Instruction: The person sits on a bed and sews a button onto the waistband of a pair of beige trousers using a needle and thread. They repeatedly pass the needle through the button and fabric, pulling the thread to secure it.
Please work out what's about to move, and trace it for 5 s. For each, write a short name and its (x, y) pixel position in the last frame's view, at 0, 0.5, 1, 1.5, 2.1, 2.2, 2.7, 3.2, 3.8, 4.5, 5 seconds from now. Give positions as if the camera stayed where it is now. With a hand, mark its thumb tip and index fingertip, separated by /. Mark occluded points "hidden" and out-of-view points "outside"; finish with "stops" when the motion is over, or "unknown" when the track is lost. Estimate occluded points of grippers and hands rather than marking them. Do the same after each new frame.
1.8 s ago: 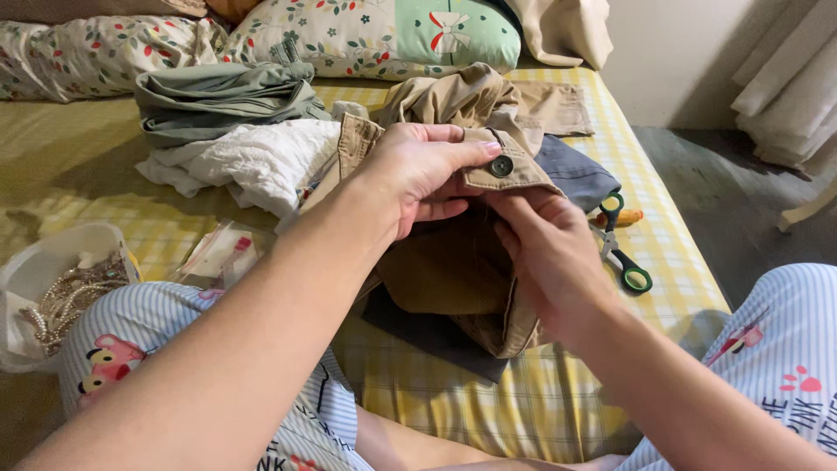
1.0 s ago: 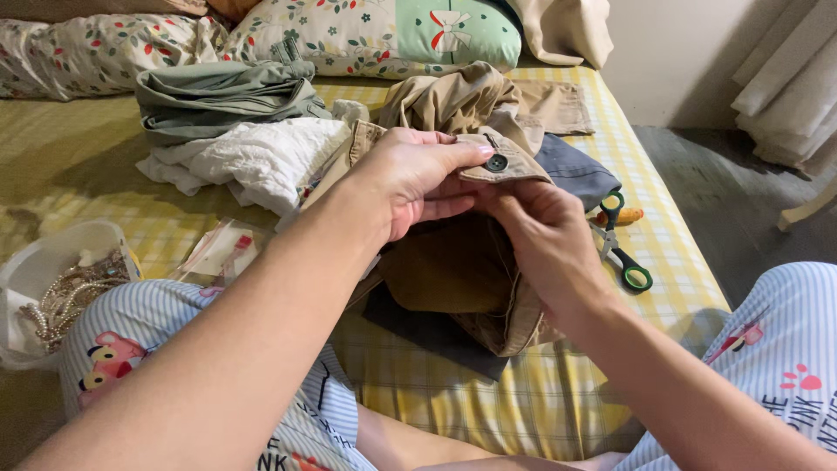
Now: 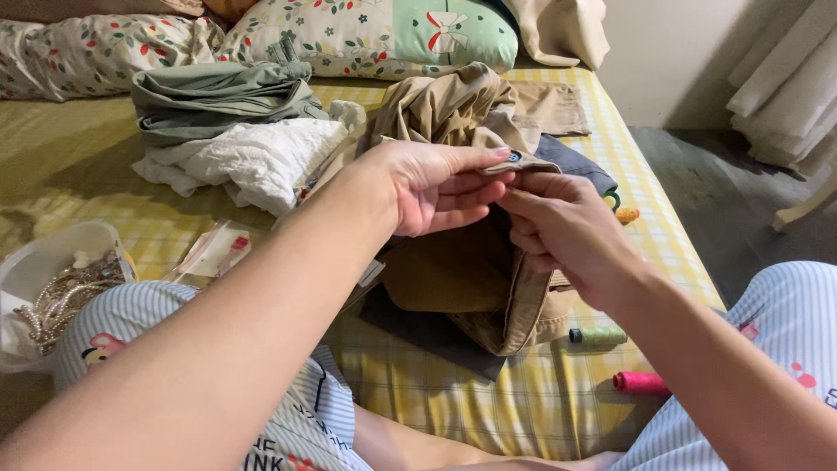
beige trousers: (468, 238) (472, 216) (472, 218) (471, 220) (466, 238) (467, 238) (467, 226) (458, 237) (453, 232) (447, 230) (443, 231)
dark round button: (513, 157) (482, 167) (461, 174) (446, 179) (443, 184) (441, 185) (470, 152) (498, 157) (491, 167) (484, 174) (476, 179)
sewing needle with thread: (504, 190) (601, 136) (720, 35) (571, 15) (465, 177) (463, 180) (479, 206) (475, 211) (468, 213) (456, 234) (447, 238)
left hand: (506, 155)/(500, 169) (447, 133)/(451, 143) (440, 147)/(440, 154) (439, 183)/(441, 186) (437, 186)/(437, 190) (435, 186)/(435, 191) (461, 153)/(456, 161) (489, 159)/(482, 160) (481, 161)/(476, 167) (475, 170)/(482, 162) (471, 187)/(479, 169)
right hand: (503, 191)/(504, 206) (615, 131)/(602, 144) (737, 27)/(723, 62) (622, 1)/(601, 9) (486, 148)/(492, 156) (482, 147)/(491, 157) (504, 197)/(486, 193) (499, 213)/(487, 195) (491, 208)/(479, 195) (487, 208)/(475, 203) (484, 210)/(472, 202)

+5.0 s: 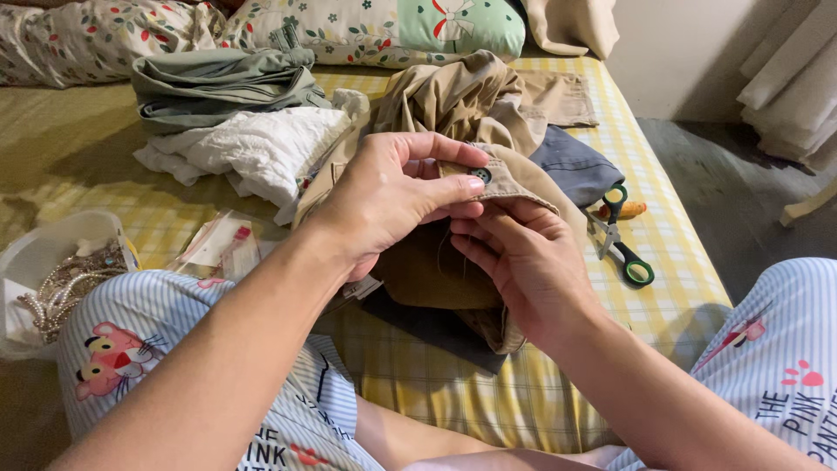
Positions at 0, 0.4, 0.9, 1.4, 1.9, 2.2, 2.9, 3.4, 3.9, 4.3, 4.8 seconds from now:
beige trousers: (445, 229) (445, 229) (446, 229) (447, 229) (447, 232) (447, 232) (444, 228) (460, 227) (459, 221) stops
dark round button: (480, 175) (480, 175) (479, 172) (478, 175) (481, 179) (479, 184) (474, 177) (481, 175) (452, 188) (444, 199) (447, 187)
sewing needle with thread: (449, 235) (448, 235) (451, 233) (454, 233) (450, 230) (450, 232) (448, 246) (482, 169) (511, 147) (504, 152) (504, 187)
left hand: (475, 184)/(483, 165) (473, 184)/(480, 164) (472, 178)/(479, 163) (472, 185)/(477, 165) (476, 185)/(482, 167) (477, 193)/(482, 173) (470, 186)/(475, 168) (473, 182)/(479, 165) (452, 195)/(460, 176) (441, 206)/(446, 192) (437, 196)/(425, 159)
right hand: (487, 207)/(475, 199) (487, 208)/(476, 201) (486, 206)/(475, 196) (491, 201)/(477, 194) (489, 203)/(474, 195) (490, 201)/(479, 183) (500, 211)/(473, 208) (491, 155)/(486, 154) (515, 146)/(507, 167) (532, 145)/(506, 156) (518, 174)/(518, 198)

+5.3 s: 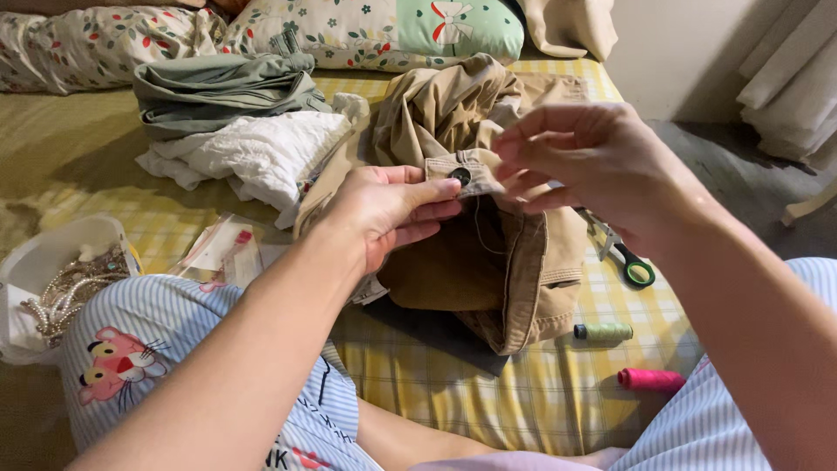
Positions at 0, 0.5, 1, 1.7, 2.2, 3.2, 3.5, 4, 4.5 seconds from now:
dark round button: (459, 177) (465, 164) (471, 167) (473, 169) (472, 169) (473, 163) (474, 165) (474, 165) hidden
sewing needle with thread: (489, 164) (478, 177) (489, 165) (482, 165) (468, 152) (475, 149) (474, 151) (474, 151) (466, 158)
left hand: (451, 186)/(450, 184) (453, 169)/(453, 168) (461, 169)/(460, 172) (462, 171)/(461, 175) (464, 176)/(459, 178) (455, 170)/(459, 169) stops
right hand: (515, 151)/(504, 150) (505, 172)/(487, 179) (506, 165)/(497, 156) (496, 168)/(494, 158) (478, 145)/(470, 141) (499, 133)/(490, 128) (495, 135)/(486, 130) (491, 136)/(481, 132) (479, 157)/(470, 145)

